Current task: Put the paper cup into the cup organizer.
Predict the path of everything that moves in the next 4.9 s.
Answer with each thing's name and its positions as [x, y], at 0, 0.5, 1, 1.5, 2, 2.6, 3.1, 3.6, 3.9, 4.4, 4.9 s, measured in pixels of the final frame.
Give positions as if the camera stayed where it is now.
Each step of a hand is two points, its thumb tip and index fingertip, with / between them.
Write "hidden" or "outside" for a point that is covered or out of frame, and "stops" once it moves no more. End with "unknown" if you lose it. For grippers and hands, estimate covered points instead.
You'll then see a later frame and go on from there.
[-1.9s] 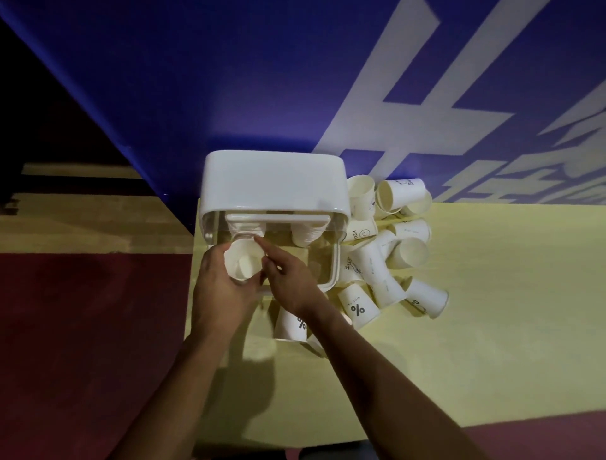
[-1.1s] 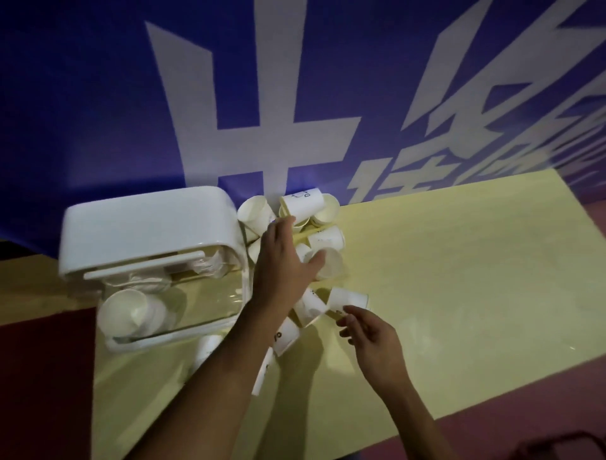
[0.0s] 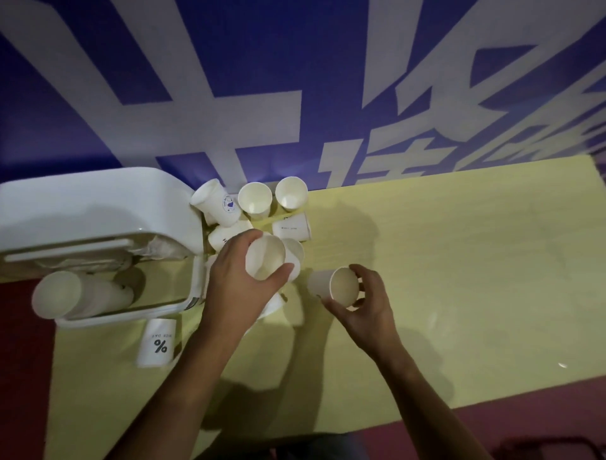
white paper cup with blue print: [268, 258] [151, 309] [45, 353] [87, 307] [159, 282] [158, 288] [159, 285] [159, 285] [159, 285] [159, 285] hidden
white paper cup with small text: [334, 285] [206, 297] [113, 298] [101, 302] hidden hidden hidden hidden hidden hidden hidden
white paper cup: [294, 250] [294, 250] [294, 250] [294, 250] [294, 250] [294, 250] [288, 254] [288, 258] [294, 259] [215, 277] [164, 288]
white paper cup with blue logo: [233, 268] [233, 268] [233, 268] [233, 268] [233, 268] [233, 268] [233, 268] [241, 278] [227, 271] [118, 323] [62, 356]
left hand: [290, 267]/[262, 235] [174, 329]/[142, 287] [61, 374]/[29, 334] [96, 329]/[71, 286] [165, 297]/[145, 261] [175, 299]/[149, 263] [247, 269]/[222, 239] [238, 255]/[220, 246] [239, 274]/[213, 244] [136, 342]/[100, 301] [72, 377]/[38, 340]
right hand: [324, 302]/[350, 268] [200, 315]/[236, 266] [126, 310]/[156, 268] [158, 299]/[177, 280] [164, 286]/[166, 264] [180, 290]/[175, 272] [262, 268]/[298, 236] [271, 270]/[297, 236] [276, 270]/[299, 243] [177, 298]/[212, 256] [125, 308]/[154, 270]

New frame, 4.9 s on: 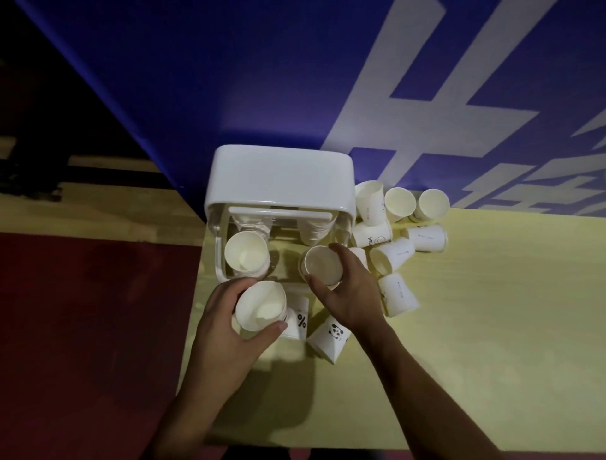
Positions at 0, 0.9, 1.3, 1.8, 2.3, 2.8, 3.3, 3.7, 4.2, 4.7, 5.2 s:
white paper cup with blue logo: [261, 306] [327, 259] [322, 263] [317, 264] stops
white paper cup: [432, 206] [432, 206] [432, 206] [432, 206] [432, 206] [432, 206] [432, 206] [438, 203] [442, 231] [422, 255] [326, 290]
white paper cup with small text: [427, 238] [427, 238] [427, 238] [427, 238] [427, 238] [427, 238] [427, 238] [427, 238] [427, 238] [462, 248] [384, 267]
left hand: [283, 326]/[261, 285] [343, 278]/[325, 234] [339, 274]/[324, 239] [332, 277]/[316, 239] [329, 277]/[313, 243] [342, 278]/[318, 242] [444, 252]/[423, 218] [450, 215]/[430, 189] [462, 241]/[435, 211] [445, 270]/[418, 236] [346, 310]/[326, 270]
right hand: [308, 275]/[330, 247] [346, 253]/[342, 235] [338, 260]/[334, 242] [335, 263]/[330, 244] [333, 266]/[329, 243] [346, 260]/[346, 241] [464, 256]/[465, 251] [473, 261]/[472, 255] [435, 264]/[444, 221] [457, 262]/[474, 234] [375, 283]/[397, 248]

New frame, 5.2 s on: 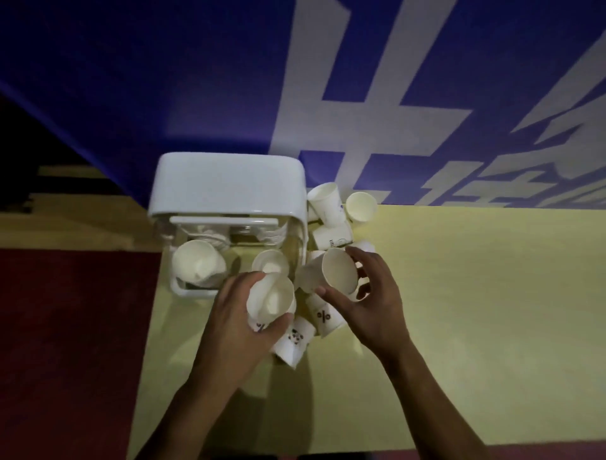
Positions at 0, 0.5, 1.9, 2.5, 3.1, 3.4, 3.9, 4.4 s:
white paper cup: [271, 299] [199, 318] [268, 267] stops
white paper cup with small text: [329, 272] [270, 268] hidden hidden hidden hidden hidden hidden
white paper cup with small text: [364, 249] [364, 249] [364, 249] [364, 249] [364, 249] [350, 255] [363, 247] [331, 282]
white paper cup with small text: [361, 297] [361, 297] [361, 297] [361, 297] [361, 297] [361, 297] [361, 297] [379, 294]
left hand: [290, 318]/[269, 278] [217, 336]/[195, 296] [280, 278]/[266, 240] [284, 282]/[268, 245] [366, 280]/[352, 251] [357, 267]/[341, 252] [380, 266]/[359, 236] [365, 290]/[337, 261]
right hand: [319, 289]/[343, 252] [252, 290]/[273, 250] [284, 267]/[282, 250] [283, 274]/[284, 254] [391, 325]/[383, 317] [406, 338]/[402, 333] [377, 318]/[394, 297] [375, 305]/[400, 284]

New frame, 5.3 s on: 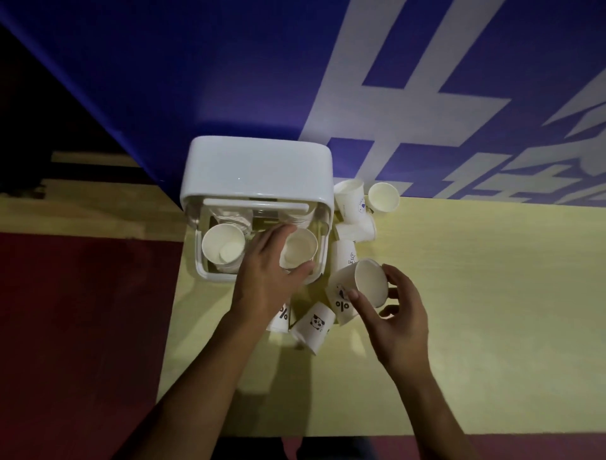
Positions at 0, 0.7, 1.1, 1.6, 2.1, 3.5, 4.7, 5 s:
white paper cup with small text: [297, 248] [287, 255] hidden hidden hidden hidden hidden hidden
white paper cup with small text: [361, 283] [317, 245] [300, 249] [295, 255] [296, 249] stops
paper cup with percent sign: [342, 305] [342, 305] [342, 305] [342, 305] [342, 305] [444, 296] [438, 278] [383, 265]
white paper cup: hidden hidden hidden hidden hidden hidden [376, 218] [320, 264]
left hand: [312, 262]/[292, 229] [289, 268]/[281, 230] [282, 245]/[287, 231] [279, 256]/[283, 236] [288, 263]/[283, 240] [372, 197]/[354, 179] [396, 233]/[378, 210] [342, 284]/[317, 245]
right hand: [353, 292]/[379, 265] [308, 260]/[336, 224] [286, 266]/[307, 230] [292, 263]/[306, 232] [328, 278]/[342, 254] [452, 304]/[471, 284] [445, 287]/[466, 263] [379, 281]/[407, 245]

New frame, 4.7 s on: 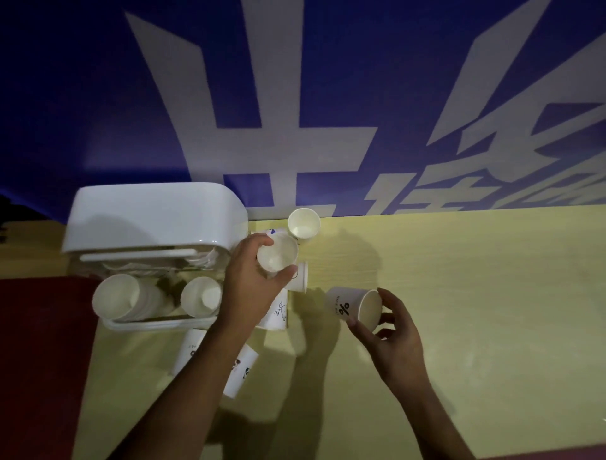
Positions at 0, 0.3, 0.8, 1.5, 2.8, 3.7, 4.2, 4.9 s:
paper cup with percent sign: [354, 306] [274, 306] [186, 293] [199, 299] hidden hidden hidden hidden
white paper cup: [276, 252] [203, 314] [112, 347] [119, 339] [202, 296] [200, 298] [200, 298] hidden
paper cup with percent sign: [188, 352] [188, 352] [188, 352] [188, 352] [188, 352] [189, 354] [152, 385] [174, 302]
paper cup with panda print: [240, 370] [240, 370] [240, 370] [240, 370] [240, 370] [235, 363] [232, 361] [243, 349]
left hand: [295, 268]/[274, 246] [220, 336]/[193, 296] [124, 366]/[96, 329] [128, 361]/[103, 320] [210, 314]/[190, 270] [193, 375]/[173, 352] [169, 399]/[140, 361] [187, 327]/[158, 280]
right hand: [349, 321]/[376, 290] [261, 328]/[294, 284] [168, 315]/[197, 269] [184, 314]/[208, 277] [210, 307]/[218, 279] [216, 378]/[220, 399] [207, 383]/[236, 384] [220, 361]/[262, 334]

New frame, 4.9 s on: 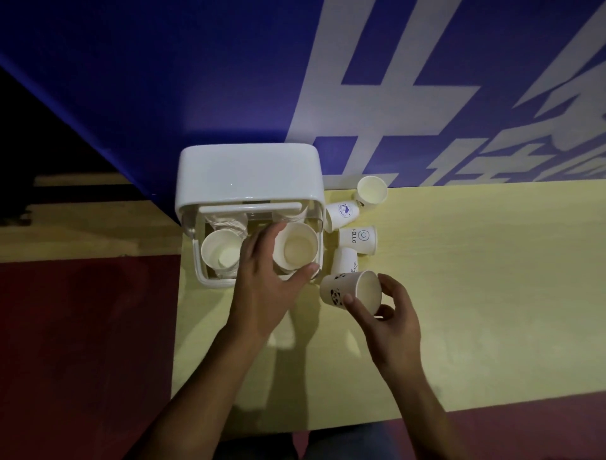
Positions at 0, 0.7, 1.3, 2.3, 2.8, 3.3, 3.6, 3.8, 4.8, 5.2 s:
paper cup with panda print: [351, 291] [337, 242] [297, 249] [293, 249] [293, 249] [293, 249] [293, 249] [293, 249] hidden hidden
white paper cup: [371, 192] [371, 192] [371, 192] [371, 192] [376, 186] [378, 229] [363, 245] [352, 253] [229, 290] [248, 266]
paper cup with HELLO smiley: [358, 239] [358, 239] [358, 239] [358, 239] [358, 239] [355, 242] [366, 237] [387, 234] [294, 251] [294, 248]
left hand: [315, 265]/[283, 226] [312, 267]/[288, 229] [279, 243]/[281, 227] [393, 228]/[376, 204] [389, 198]/[364, 173] [408, 235]/[360, 212] [395, 252]/[345, 229] [382, 266]/[335, 235] [253, 308]/[222, 266] [273, 286]/[238, 243]
right hand: [347, 295]/[374, 275] [323, 260]/[356, 221] [287, 260]/[301, 228] [394, 285]/[389, 277] [447, 275]/[442, 271] [368, 267]/[369, 223] [375, 253]/[384, 219] [387, 248]/[403, 211] [280, 271]/[295, 230] [285, 262]/[299, 225]

